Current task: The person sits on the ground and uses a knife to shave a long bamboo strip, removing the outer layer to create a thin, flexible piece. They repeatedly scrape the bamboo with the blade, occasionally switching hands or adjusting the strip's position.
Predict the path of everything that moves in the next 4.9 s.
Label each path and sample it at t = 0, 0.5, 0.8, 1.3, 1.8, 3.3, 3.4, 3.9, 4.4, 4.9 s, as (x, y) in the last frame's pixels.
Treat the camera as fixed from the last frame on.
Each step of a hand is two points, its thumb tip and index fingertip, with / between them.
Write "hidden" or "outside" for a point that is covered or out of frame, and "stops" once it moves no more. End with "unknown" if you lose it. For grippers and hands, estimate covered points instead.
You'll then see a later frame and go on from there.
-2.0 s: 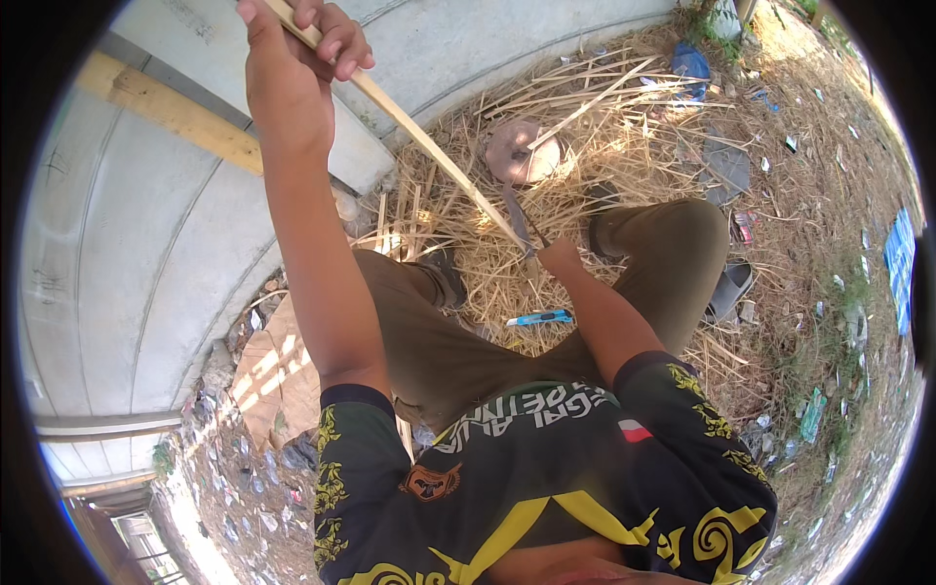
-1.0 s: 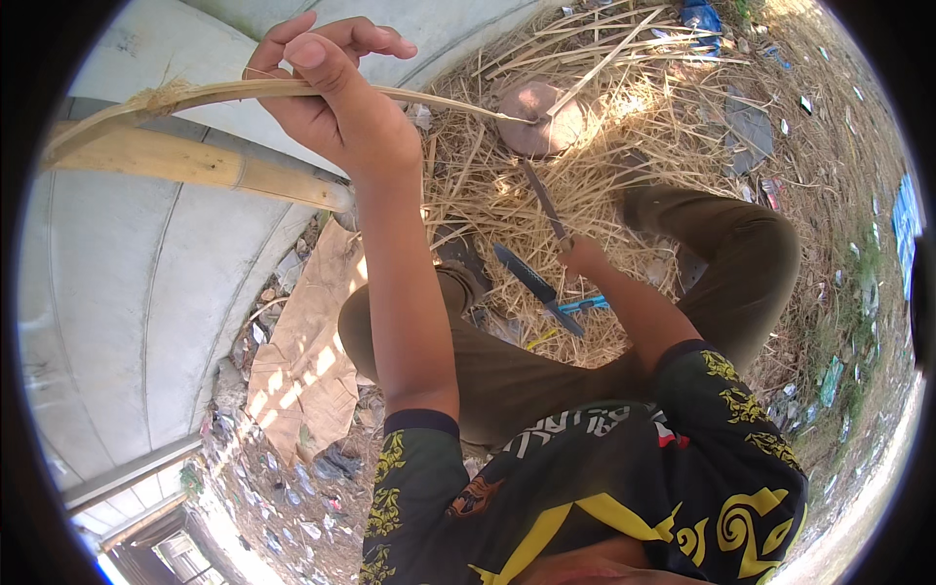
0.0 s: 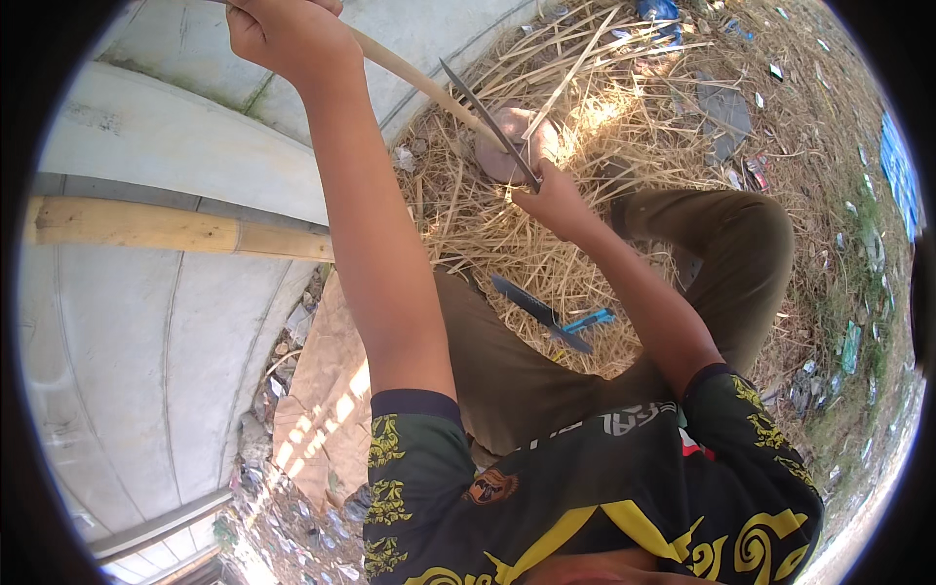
long thin bamboo strip: (366, 47) (424, 53) (437, 73) (407, 95) (381, 113) (412, 135) (417, 129) (389, 95) (324, 101) (255, 115)
machete with wooden handle: (494, 129) (524, 172) (522, 157) (541, 113) (609, 49) (489, 119) (493, 127) (534, 187) (477, 148) (543, 211)
left hand: outside outside outside outside (204, 5)/(280, 17) outside outside/(317, 5) outside/(277, 31) unknown
right hand: (514, 194)/(529, 178) (534, 215)/(543, 215) (535, 217)/(546, 228) (533, 172)/(547, 189) (554, 110)/(569, 150) (492, 155)/(509, 169) (498, 181)/(509, 194) (539, 219)/(547, 232) (477, 184)/(490, 200) (548, 247)/(560, 258)

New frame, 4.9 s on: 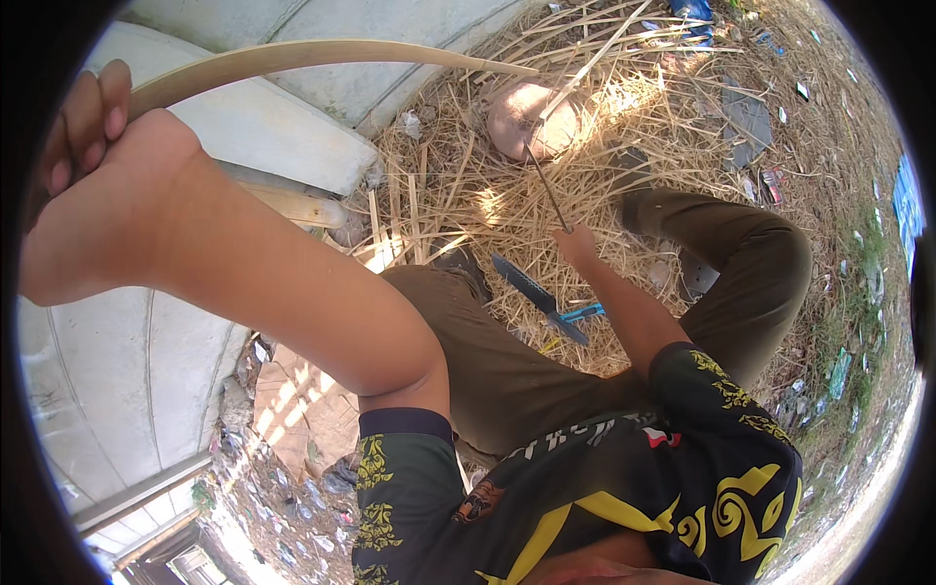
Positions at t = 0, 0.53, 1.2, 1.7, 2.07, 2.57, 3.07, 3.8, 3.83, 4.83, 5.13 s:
long thin bamboo strip: (249, 61) (454, 80) (705, 204) (717, 326) (759, 225) outside (351, 22) outside outside outside outside
machete with wooden handle: (550, 195) (748, 92) (753, 115) (736, 114) (728, 115) (731, 119) (730, 122) stops
right hand: (552, 231)/(563, 245) (739, 74)/(700, 67) (768, 99)/(772, 126) (745, 98)/(751, 111) (735, 99)/(743, 111) (728, 98)/(740, 118) (728, 98)/(740, 120) (723, 99)/(732, 118) (723, 99)/(733, 119) stops

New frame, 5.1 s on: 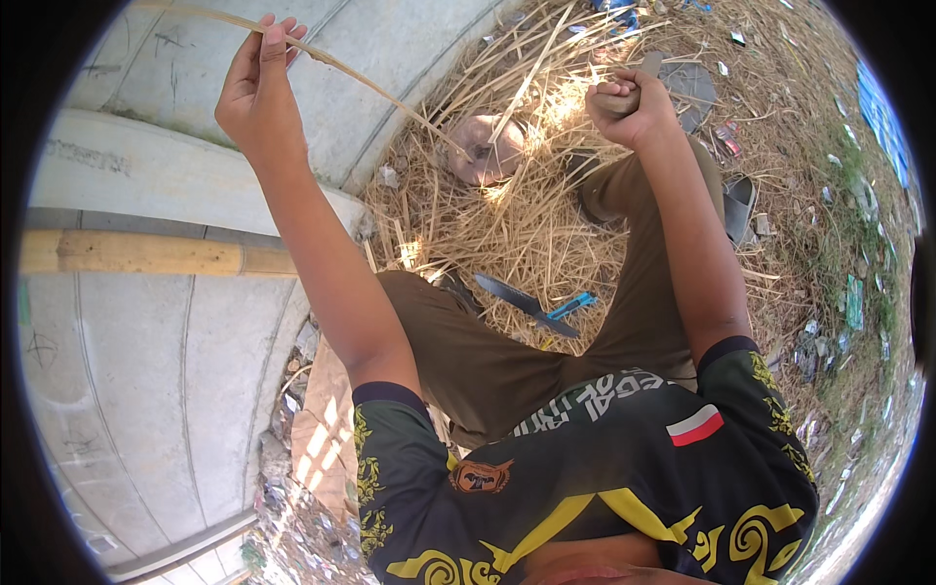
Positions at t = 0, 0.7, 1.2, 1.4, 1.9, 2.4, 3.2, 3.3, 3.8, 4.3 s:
long thin bamboo strip: (300, 45) (363, 106) (366, 111) (354, 116) (307, 121) (338, 127) (313, 135) (308, 118) (299, 144) (293, 146)
machete with wooden handle: (633, 91) (571, 83) (530, 102) (517, 59) (475, 152) (482, 153) (493, 180) (498, 182) (493, 52) (482, 173)
left hand: (273, 31)/(271, 23) (250, 51)/(307, 53) (236, 76)/(286, 74) (226, 87)/(275, 81) (211, 114)/(264, 103) (225, 102)/(269, 102) (215, 111)/(270, 100) (209, 115)/(264, 105) (198, 134)/(254, 122) (191, 146)/(243, 133)
right hand: (615, 73)/(630, 90) (547, 108)/(566, 124) (519, 137)/(536, 152) (497, 93)/(512, 117) (500, 189)/(516, 199) (497, 183)/(507, 198) (507, 209)/(518, 215) (501, 213)/(507, 220) (453, 121)/(461, 139) (496, 204)/(508, 211)

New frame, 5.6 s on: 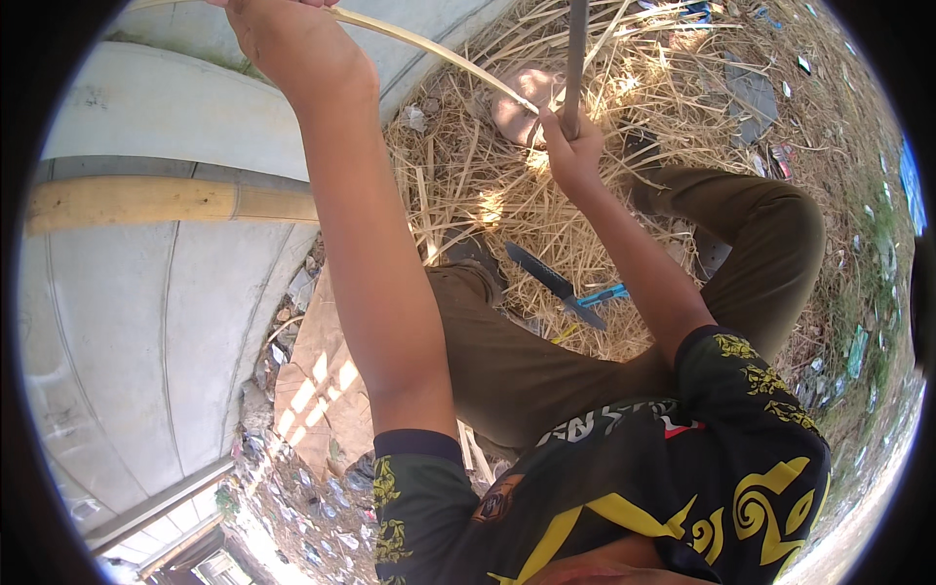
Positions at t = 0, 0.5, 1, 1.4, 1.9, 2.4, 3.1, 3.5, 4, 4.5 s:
long thin bamboo strip: (380, 28) (416, 19) (392, 16) (412, 19) (415, 4) (428, 17) (146, 89) (379, 48) (609, 30) (616, 59)
machete with wooden handle: (576, 61) (580, 41) (562, 40) (566, 83) (557, 123) (573, 155) (580, 137) (600, 8) outside (763, 48)
left hand: outside outside outside outside outside outside (114, 63)/(201, 73) (182, 9)/(260, 15) (675, 80)/(573, 53) (599, 136)/(521, 74)
right hand: (543, 129)/(548, 146) (562, 101)/(572, 122) (563, 108)/(573, 121) (571, 132)/(584, 146) (566, 168)/(580, 181) (583, 189)/(592, 200) (588, 171)/(598, 182) (567, 86)/(583, 107) (600, 45)/(611, 64) (691, 30)/(694, 39)

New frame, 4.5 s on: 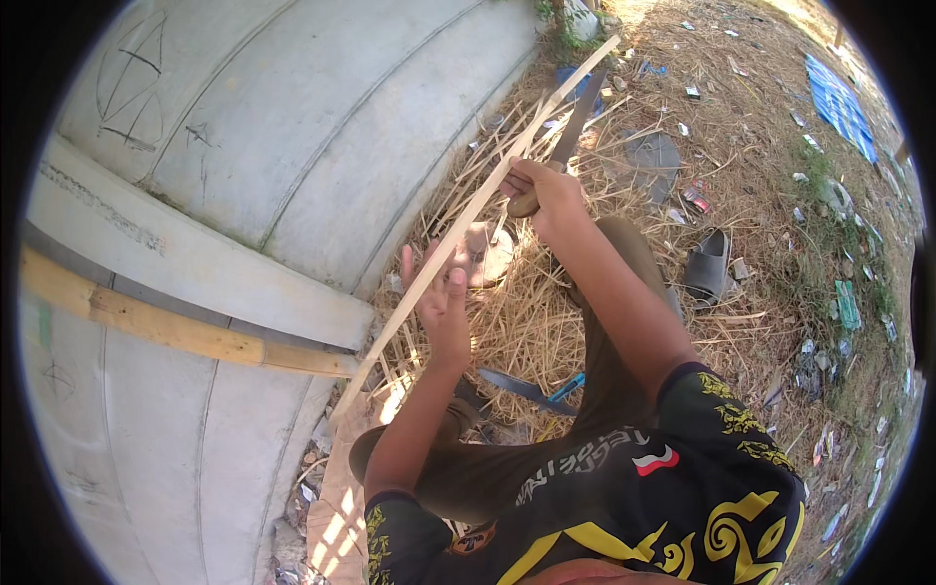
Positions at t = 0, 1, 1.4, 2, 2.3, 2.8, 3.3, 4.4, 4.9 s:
long thin bamboo strip: (468, 215) (340, 307) (363, 302) (330, 321) (316, 325) (325, 302) (296, 281) (295, 290) (291, 340)
machete with wooden handle: (570, 135) (500, 235) (506, 241) (509, 243) (509, 239) (509, 226) (492, 227) (462, 216) (499, 292)
left hand: (459, 272)/(420, 247) (326, 233)/(360, 293) (253, 269)/(303, 335) (246, 281)/(276, 344) (251, 269)/(278, 337) (264, 235)/(280, 312) (229, 226)/(250, 284) (248, 247)/(249, 297) (181, 341)/(197, 372)
right hand: (515, 161)/(521, 166) (470, 239)/(473, 242) (489, 222)/(493, 223) (490, 227)/(494, 228) (491, 226)/(496, 227) (484, 236)/(486, 236) (480, 285)/(491, 299) (473, 283)/(488, 293) (503, 313)/(515, 317)

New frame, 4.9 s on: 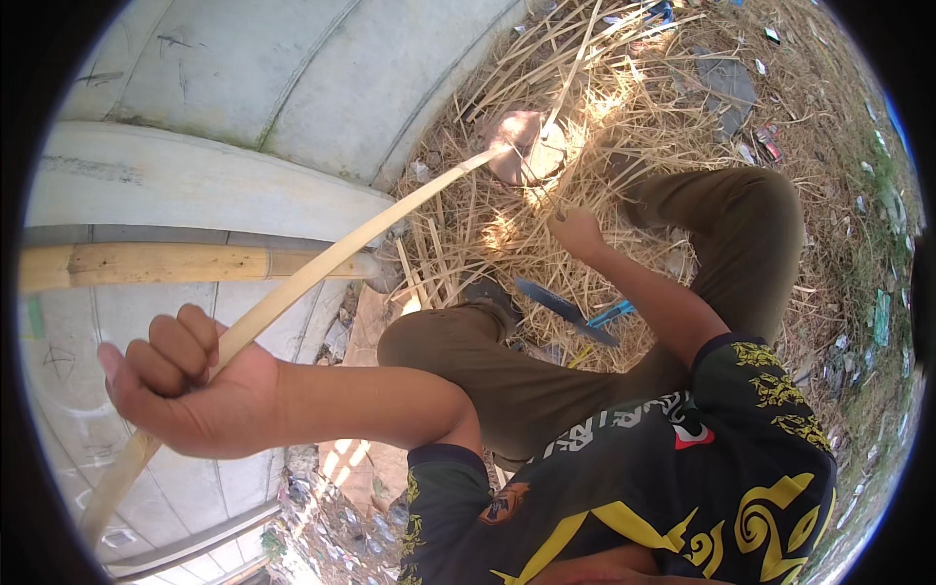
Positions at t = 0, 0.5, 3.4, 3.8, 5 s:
long thin bamboo strip: (285, 292) (256, 345) hidden (247, 293) (494, 166)
machete with wooden handle: (547, 193) (553, 176) (561, 219) (560, 227) (560, 227)
blue utility cutter: (610, 314) (610, 314) (610, 314) (610, 314) (559, 74)
left hand: (127, 339)/(158, 377) (149, 470)/(181, 493) unknown
right hand: (552, 219)/(563, 226) (568, 188)/(577, 194) (606, 235)/(619, 223) (623, 322)/(621, 312) (509, 61)/(513, 60)

